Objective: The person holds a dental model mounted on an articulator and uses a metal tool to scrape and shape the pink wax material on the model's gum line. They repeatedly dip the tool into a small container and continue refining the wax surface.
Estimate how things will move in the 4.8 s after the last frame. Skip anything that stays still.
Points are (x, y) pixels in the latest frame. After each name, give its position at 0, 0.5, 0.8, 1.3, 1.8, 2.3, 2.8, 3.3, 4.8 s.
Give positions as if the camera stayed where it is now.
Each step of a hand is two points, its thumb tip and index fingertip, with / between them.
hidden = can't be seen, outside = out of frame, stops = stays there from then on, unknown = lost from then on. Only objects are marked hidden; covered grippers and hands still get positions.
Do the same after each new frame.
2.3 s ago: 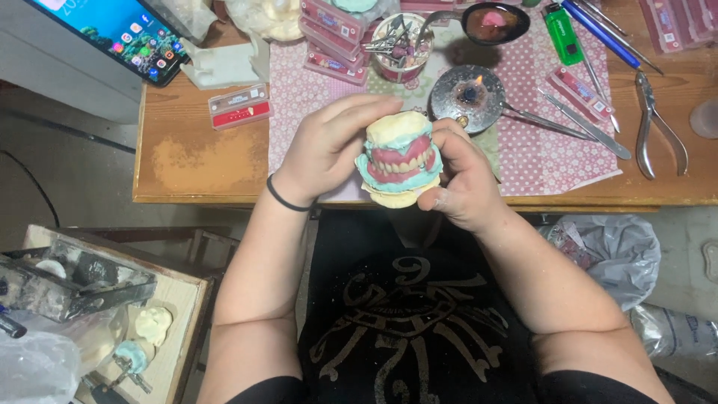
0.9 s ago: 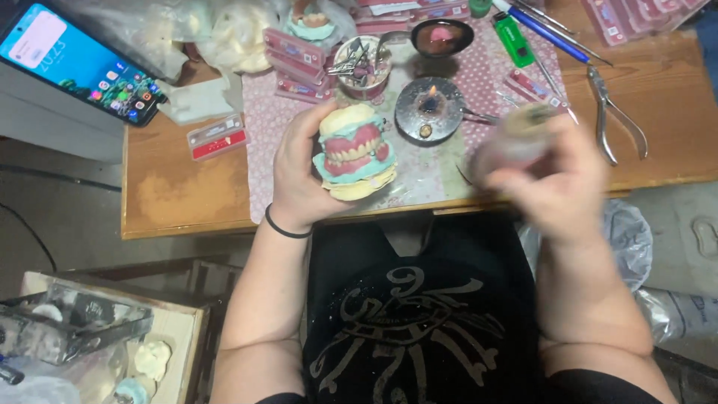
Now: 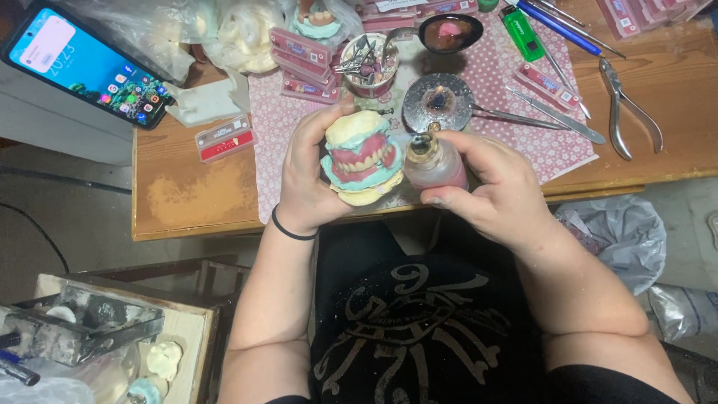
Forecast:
alcohol torch bottle with pink liquid: (433, 164) (425, 169) (423, 172) (700, 84) (693, 90) stops
double-ended metal wax carver: (563, 76) (563, 76) (563, 76) (563, 76) (563, 76) (560, 63) (588, 91) (607, 46) (447, 118)
small pink denture teeth case: (546, 88) (546, 88) (546, 88) (546, 88) (546, 88) (546, 88) (545, 82) outside hidden
left hand: (392, 189)/(340, 112) (388, 186)/(337, 113) (384, 192)/(331, 120) (389, 202)/(341, 124) (383, 189)/(340, 125) (386, 203)/(353, 131) (380, 205)/(330, 133) (389, 202)/(330, 122) (377, 199)/(324, 126)
right hand: (424, 197)/(433, 140) (420, 198)/(427, 143) (421, 200)/(426, 146) (693, 91)/outside (716, 93)/outside (569, 80)/(568, 62) (579, 69)/(582, 67) (641, 9)/outside (390, 134)/(409, 124)

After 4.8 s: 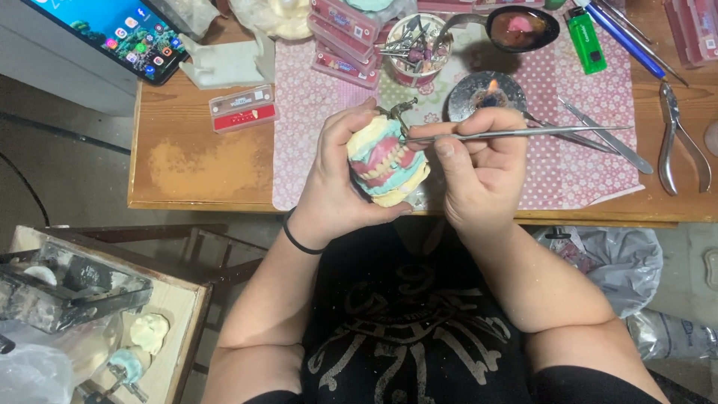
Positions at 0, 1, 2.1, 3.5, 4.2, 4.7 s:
double-ended metal wax carver: (516, 134) (516, 130) (519, 130) (512, 148) (509, 154) (498, 185)
right hand: (444, 141)/(468, 133) (444, 143)/(465, 134) (446, 143)/(467, 135) (451, 146)/(474, 143) (452, 153)/(471, 150) (439, 166)/(465, 169)

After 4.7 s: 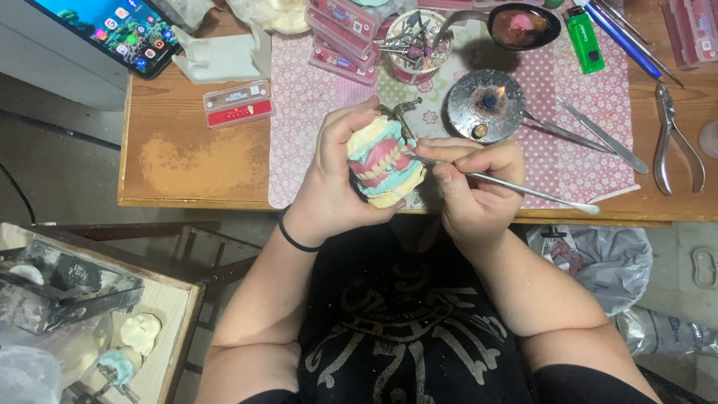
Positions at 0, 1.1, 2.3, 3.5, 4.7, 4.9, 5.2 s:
double-ended metal wax carver: (500, 183) (499, 171) (484, 193) (490, 185) (483, 186) (476, 193) (471, 194)
right hand: (441, 164)/(467, 167) (448, 166)/(468, 161) (438, 183)/(464, 182) (445, 174)/(466, 174) (437, 176)/(462, 173) (432, 180)/(457, 180) (426, 184)/(454, 183)

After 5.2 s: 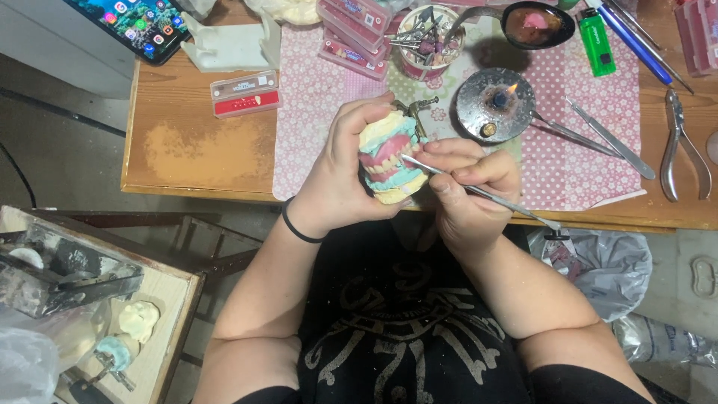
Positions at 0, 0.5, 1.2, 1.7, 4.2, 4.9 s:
dental model on articulator: (392, 158) (392, 158) (392, 158) (397, 157) (411, 151) (393, 147)
double-ended metal wax carver: (480, 192) (484, 189) (497, 177) (521, 152) outside (494, 194)
left hand: (410, 196)/(386, 111) (408, 196)/(384, 111) (408, 194)/(384, 112) (408, 196)/(387, 110) (412, 192)/(407, 102) (407, 183)/(390, 98)
right hand: (435, 180)/(462, 180) (437, 179)/(466, 179) (448, 168)/(475, 165) (474, 149)/(493, 146) outside/(701, 20) (449, 181)/(473, 179)

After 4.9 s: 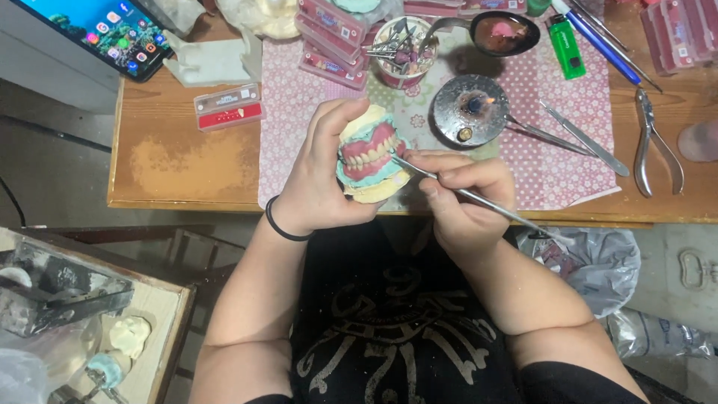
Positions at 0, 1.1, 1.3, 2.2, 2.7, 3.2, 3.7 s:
double-ended metal wax carver: (469, 195) (469, 202) (469, 205) (455, 215) (446, 218) (444, 223) (438, 227)
right hand: (426, 184)/(448, 181) (415, 184)/(440, 185) (413, 184)/(438, 183) (405, 190)/(428, 191) (396, 191)/(422, 196) (395, 192)/(415, 199) (394, 196)/(413, 200)

